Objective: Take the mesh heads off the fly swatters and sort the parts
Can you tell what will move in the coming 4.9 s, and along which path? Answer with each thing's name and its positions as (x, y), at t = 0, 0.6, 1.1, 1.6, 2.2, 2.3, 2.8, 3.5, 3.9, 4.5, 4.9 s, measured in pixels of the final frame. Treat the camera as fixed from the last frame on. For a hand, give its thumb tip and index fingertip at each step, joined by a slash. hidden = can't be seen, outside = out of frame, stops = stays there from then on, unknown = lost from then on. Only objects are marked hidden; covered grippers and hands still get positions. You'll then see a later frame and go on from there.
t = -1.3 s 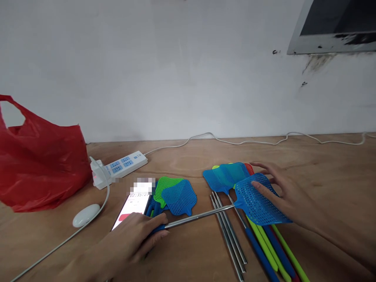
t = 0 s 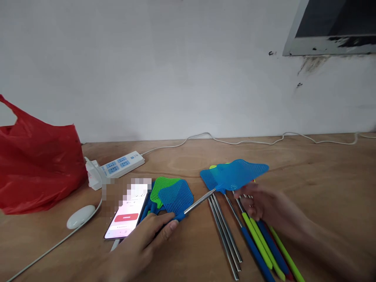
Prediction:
blue fly swatter with metal shaft: (209, 194) (239, 199) (235, 207) (226, 219) stops
telescopic metal rod: (223, 237) (223, 237) (223, 237) (223, 237) (208, 241) (208, 241) (216, 239) (226, 234) (227, 195) (220, 204) (220, 214)
blue handle grip: hidden hidden (149, 239) (149, 239) (154, 246) (154, 247) (163, 246) (169, 243) (174, 240) (175, 240) (179, 237)
left hand: (177, 224)/(179, 227) (186, 215)/(178, 231) (161, 193)/(154, 200) (166, 203)/(155, 205) (173, 209)/(167, 210) (174, 210)/(166, 211) (183, 217)/(169, 221) (186, 223)/(173, 226) (187, 231)/(182, 227) (189, 233)/(183, 230) (192, 240)/(185, 241)
right hand: (245, 185)/(240, 193) (229, 178)/(237, 196) (231, 190)/(241, 199) (220, 232)/(219, 225) (216, 252)/(201, 241) (216, 252)/(202, 242) (215, 244)/(214, 244) (222, 225)/(219, 217) (231, 184)/(229, 188) (228, 195)/(224, 200) (226, 209)/(221, 212)

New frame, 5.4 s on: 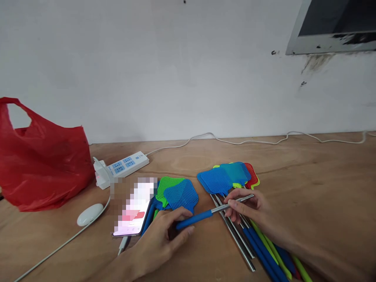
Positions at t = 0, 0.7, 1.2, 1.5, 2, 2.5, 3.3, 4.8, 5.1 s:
blue mesh swatter head: (182, 196) (182, 197) (184, 203) (185, 203) (185, 202) (182, 198) (183, 201) (255, 183) (246, 181)
telescopic metal rod: (224, 207) (234, 198) (246, 192) (246, 191) (245, 192) (238, 218) (241, 227) (215, 207) (207, 204)
blue handle grip: (194, 219) (216, 221) (229, 211) (232, 211) (252, 228) (283, 248) (291, 251) (191, 225) (180, 220)
left hand: (195, 229)/(195, 226) (186, 216)/(187, 198) (185, 214)/(182, 195) (187, 218)/(182, 194) (188, 220)/(181, 190) (180, 199)/(175, 187) (180, 200)/(177, 187) (196, 230)/(188, 239) (189, 222)/(185, 227)
right hand: (226, 203)/(224, 205) (232, 193)/(228, 200) (241, 184)/(240, 193) (242, 183)/(241, 193) (240, 182)/(233, 191) (226, 211)/(216, 215) (229, 220)/(222, 235) (234, 197)/(223, 196) (246, 177)/(240, 172)

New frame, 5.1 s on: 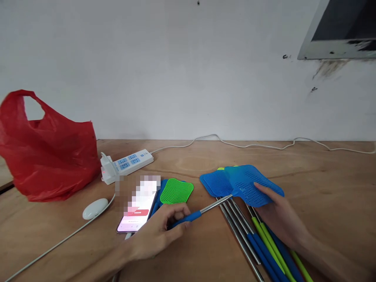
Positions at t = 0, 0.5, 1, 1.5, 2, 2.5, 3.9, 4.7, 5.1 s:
blue mesh swatter head: (254, 185) (239, 197) (241, 203) (250, 203) (252, 206) (259, 200) (245, 170) (225, 182) (225, 183)
telescopic metal rod: (213, 206) (202, 218) (207, 231) (205, 219) (202, 221) (202, 213) (226, 214) (242, 218) hidden
blue handle grip: (185, 220) (177, 230) (180, 244) (169, 234) (162, 236) (160, 226) (211, 255) (263, 256) hidden
left hand: (194, 223)/(189, 228) (199, 229)/(186, 241) (199, 240)/(190, 248) (189, 231)/(180, 243) (176, 236)/(169, 247) (173, 225)/(169, 233) (208, 223)/(204, 240) (187, 210)/(180, 224) (174, 197)/(168, 208)
right hand: (253, 181)/(246, 176) (250, 183)/(245, 171) (221, 227)/(220, 222) (233, 210)/(231, 215) (247, 192)/(240, 182) (254, 184)/(250, 192) (231, 188)/(226, 200) (239, 191)/(249, 201) (225, 221)/(234, 224)

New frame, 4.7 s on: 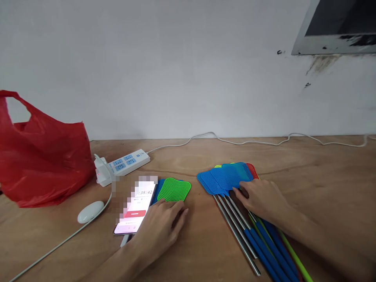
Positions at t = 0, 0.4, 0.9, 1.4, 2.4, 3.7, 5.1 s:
telescopic metal rod: (236, 236) (236, 236) (238, 242) (236, 239) (247, 213) (225, 202) (220, 213)
green handle grip: (158, 214) (158, 214) (158, 214) (158, 214) (180, 230) (182, 223) (191, 229)
left hand: (185, 210)/(179, 224) (171, 197)/(165, 208) (172, 201)/(167, 205) (173, 200)/(165, 205) (180, 212)/(182, 216) (194, 222)/(197, 221) (198, 230)/(199, 229)
right hand: (236, 188)/(246, 198) (222, 218)/(231, 221) (229, 222)/(235, 229) (225, 220)/(236, 226) (236, 187)/(245, 201) (232, 194)/(230, 198) (225, 211)/(221, 210)

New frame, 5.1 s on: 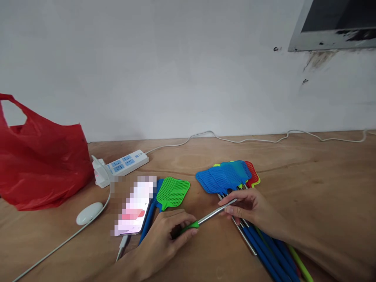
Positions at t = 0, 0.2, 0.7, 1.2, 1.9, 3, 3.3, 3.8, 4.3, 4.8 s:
telescopic metal rod: (216, 211) (216, 212) (259, 186) (231, 186) (228, 193) (227, 224) (227, 224) (226, 224) stops
green handle grip: (189, 228) (188, 229) (238, 213) (228, 215) (258, 233) (279, 247) (280, 246) (278, 248) stops
green mesh swatter head: (173, 192) (173, 192) (174, 191) (185, 203) (187, 208) (183, 202) (182, 200) stops
left hand: (197, 229)/(197, 228) (197, 228)/(199, 230) (186, 212)/(181, 193) (188, 214)/(188, 202) (190, 227)/(185, 196) (189, 215)/(182, 190) (187, 213)/(181, 189) (189, 213)/(178, 186) (186, 215)/(178, 185) (188, 214)/(176, 181)
right hand: (223, 209)/(219, 208) (223, 210)/(218, 209) (267, 171)/(260, 175) (227, 201)/(225, 198) (229, 196)/(224, 179) (229, 232)/(219, 219) stops

